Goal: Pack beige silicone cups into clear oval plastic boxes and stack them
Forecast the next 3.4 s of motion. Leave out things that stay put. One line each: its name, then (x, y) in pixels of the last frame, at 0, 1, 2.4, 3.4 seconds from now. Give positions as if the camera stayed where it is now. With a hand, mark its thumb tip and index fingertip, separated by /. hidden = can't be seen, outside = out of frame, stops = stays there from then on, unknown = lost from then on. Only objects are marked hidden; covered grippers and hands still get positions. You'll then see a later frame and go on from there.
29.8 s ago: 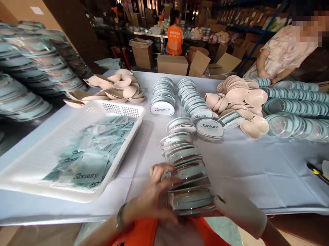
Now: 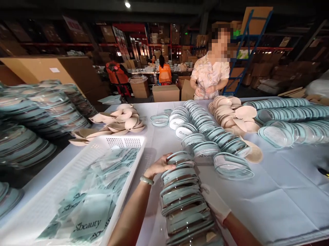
row of clear oval plastic boxes: (184, 198) (183, 200) (187, 218) (189, 208)
left hand: (176, 167)/(179, 160) (178, 167)/(181, 159) (181, 166)/(180, 156) (193, 222)/(203, 208)
right hand: (197, 182)/(194, 180) (197, 187)/(196, 189) (181, 208)/(176, 210) (209, 222)/(209, 224)

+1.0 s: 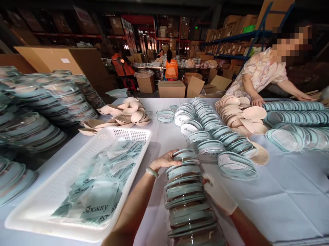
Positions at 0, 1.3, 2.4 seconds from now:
row of clear oval plastic boxes: (186, 195) (191, 212) (192, 203)
left hand: (183, 163)/(186, 155) (186, 162)/(185, 152) (196, 216)/(207, 204)
right hand: (201, 183)/(200, 185) (185, 202)/(180, 203) (211, 217)/(211, 220)

